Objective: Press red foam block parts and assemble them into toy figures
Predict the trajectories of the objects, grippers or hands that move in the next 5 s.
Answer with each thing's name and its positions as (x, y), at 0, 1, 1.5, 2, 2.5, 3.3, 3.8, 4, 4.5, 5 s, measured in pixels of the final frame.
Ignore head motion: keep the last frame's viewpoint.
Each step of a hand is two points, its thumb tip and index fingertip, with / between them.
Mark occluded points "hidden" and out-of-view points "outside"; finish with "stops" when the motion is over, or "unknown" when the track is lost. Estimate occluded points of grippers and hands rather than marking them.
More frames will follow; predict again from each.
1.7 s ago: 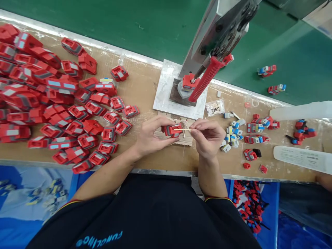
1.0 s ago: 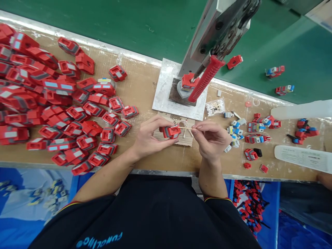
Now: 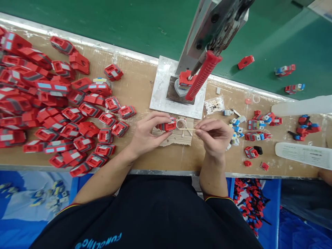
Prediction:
red toy torso block with blue windows: (166, 126) (167, 127) (164, 123) (163, 123) (171, 128) (167, 123) (167, 125) (166, 126) (170, 139) (166, 136)
wooden cotton swab: (188, 129) (186, 128) (202, 123) stops
grey, yellow and blue toy waist piece: hidden hidden hidden (232, 129) (212, 125) (179, 130) (176, 133) (173, 137) (172, 151) (166, 148)
left hand: (172, 130)/(172, 123) (172, 131)/(173, 124) (171, 128)/(169, 121) (170, 129)/(168, 118) (175, 136)/(175, 123) (168, 129)/(171, 121) (175, 140)/(176, 126) (175, 144)/(176, 132) (175, 160)/(174, 131) (171, 161)/(165, 120)
right hand: (194, 130)/(197, 132) (194, 129)/(197, 132) (197, 132)/(197, 124) (225, 126)/(226, 126) (217, 127)/(215, 125) (171, 135)/(176, 122) (167, 136)/(170, 125) (169, 143)/(174, 123) (173, 164)/(170, 128) (165, 157)/(165, 126)

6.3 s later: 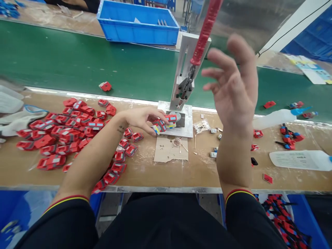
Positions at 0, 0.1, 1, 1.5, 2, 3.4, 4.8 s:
red toy torso block with blue windows: (159, 125) (160, 128) (155, 127) (153, 110) (169, 108) (177, 113) (173, 111)
grey, yellow and blue toy waist piece: (156, 130) (156, 134) (152, 134) (156, 119) (169, 115) hidden hidden
assembled red toy torso with grey waist: (171, 120) (173, 122) (188, 142) (205, 99) (248, 107) stops
red-handled press lever: (206, 31) (206, 31) (206, 31) (206, 31) (206, 31) (183, 116) (180, 111)
left hand: (157, 136)/(168, 127) (157, 141)/(168, 130) (153, 140)/(157, 126) (158, 117)/(153, 109) (170, 116)/(170, 105) (175, 118)/(179, 109) (175, 117)/(178, 110)
right hand: (220, 87)/(224, 46) (198, 117)/(203, 91) (194, 150)/(199, 152) (206, 102)/(206, 91) (215, 82)/(220, 67) (174, 123)/(179, 117) (184, 131)/(183, 126)

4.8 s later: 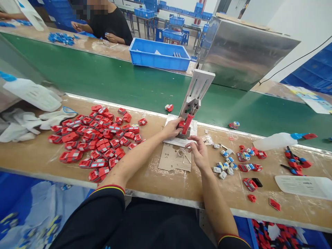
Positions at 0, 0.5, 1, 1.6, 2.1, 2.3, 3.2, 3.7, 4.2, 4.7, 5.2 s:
wooden cotton swab: hidden (190, 148) (189, 149) (193, 147) (187, 151) (186, 154) (183, 154) (182, 150) (180, 150) (183, 150) (185, 151)
red toy torso block with blue windows: (142, 122) (142, 122) (142, 122) (142, 122) (148, 118) (167, 139) (170, 147) (174, 153) (175, 153) (173, 152) (171, 150)
left hand: (182, 129)/(185, 123) (183, 131)/(185, 126) (185, 131)/(182, 124) (149, 119)/(149, 114) (150, 125)/(153, 118) (169, 144)/(168, 131) (175, 151)/(174, 145) (178, 158)/(179, 150) (178, 158)/(179, 150) (176, 156)/(178, 149) (173, 153)/(175, 148)
right hand: (190, 142)/(190, 138) (192, 145)/(190, 145) (189, 145)/(185, 147) (195, 146)/(192, 147) (190, 149)/(188, 149) (186, 153)/(185, 150) (184, 152)/(182, 154) (187, 151)/(189, 152) (183, 151)/(186, 152) (187, 150)/(189, 152) (185, 151)/(184, 153)

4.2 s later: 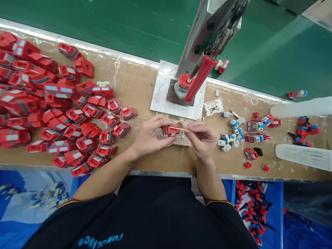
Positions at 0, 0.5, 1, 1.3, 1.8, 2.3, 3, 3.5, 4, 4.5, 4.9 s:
wooden cotton swab: (179, 129) (183, 128) (185, 125) (188, 126) (180, 131) (181, 130) (180, 130) (190, 128) (202, 124) stops
red toy torso block with blue windows: (171, 130) (168, 130) (164, 126) (164, 125) (168, 128) (167, 129) (168, 130) (167, 129) (163, 122) (165, 121) (168, 125)
grey, yellow and blue toy waist piece: hidden hidden hidden hidden hidden hidden hidden (222, 141) (222, 141) (224, 137) (197, 131)
left hand: (176, 136)/(178, 126) (173, 134)/(176, 125) (169, 128)/(171, 122) (170, 129)/(172, 122) (173, 132)/(175, 125) (171, 132)/(175, 125) (172, 133)/(175, 126) (171, 132)/(174, 125) (170, 130)/(168, 118) (170, 129)/(168, 114) (175, 134)/(175, 121)
right hand: (184, 130)/(188, 132) (190, 129)/(193, 132) (185, 125)/(183, 129) (190, 125)/(191, 129) (184, 131)/(187, 134) (184, 130)/(187, 133) (183, 130)/(186, 134) (195, 128)/(199, 131) (226, 127)/(225, 122) (219, 139)/(220, 130) (192, 136)/(203, 125)

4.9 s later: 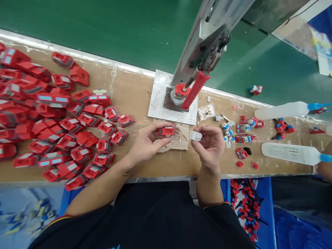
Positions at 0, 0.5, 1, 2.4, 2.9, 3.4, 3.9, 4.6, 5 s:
red toy torso block with blue windows: (181, 91) (181, 91) (181, 91) (181, 91) (181, 91) (181, 91) (181, 91) (180, 92) (185, 105)
red-handled press lever: (195, 91) (195, 91) (195, 91) (195, 91) (195, 91) (195, 91) (195, 91) hidden (201, 99)
red toy torso block with blue windows: (167, 131) (167, 131) (168, 128) (172, 153) (172, 153) (185, 167) (150, 122) (164, 98) (162, 118)
grey, yellow and blue toy waist piece: (196, 136) (189, 138) (174, 137) (172, 167) (174, 173) (185, 183) (152, 133) (163, 107) (156, 129)
left hand: (174, 139)/(173, 126) (174, 143)/(174, 126) (176, 145)/(179, 129) (176, 181)/(173, 145) (184, 192)/(181, 146) (196, 181)/(194, 169) (162, 138)/(161, 123) (165, 115)/(176, 104) (160, 143)/(181, 119)
right hand: (190, 140)/(199, 130) (189, 143)/(191, 129) (173, 140)/(179, 137) (176, 174)/(178, 143) (178, 174)/(180, 145) (167, 172)/(182, 152) (189, 146)/(195, 123) unknown

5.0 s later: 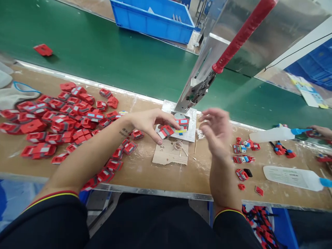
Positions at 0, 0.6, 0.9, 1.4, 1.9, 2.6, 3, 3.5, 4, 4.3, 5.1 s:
red toy torso block with blue windows: (182, 122) (195, 133) (199, 137) (206, 142) (208, 106) (219, 109) stops
red-handled press lever: (244, 35) (244, 35) (244, 35) (249, 37) (246, 34) (244, 32) (229, 99) (196, 122) (197, 120) (197, 120) (195, 121)
red toy torso block with blue windows: (166, 131) (178, 140) (177, 143) (223, 73) (181, 91) (172, 110) (177, 112) (182, 114) stops
grey, yellow and blue toy waist piece: (162, 135) (173, 145) (171, 149) (213, 83) (173, 103) (171, 116) hidden hidden hidden hidden hidden
left hand: (164, 148)/(179, 132) (175, 156)/(191, 145) (173, 157)/(188, 149) (232, 74)/(235, 67) (182, 110)/(183, 82) (176, 118)/(173, 106) unknown
right hand: (200, 126)/(207, 110) (190, 142)/(196, 140) (201, 145)/(205, 146) (211, 149)/(217, 151) (210, 108)/(208, 105) (230, 7)/outside (211, 95)/(210, 96) (187, 138)/(189, 129) (195, 126)/(201, 116) (195, 126)/(201, 117) (191, 127)/(196, 119)

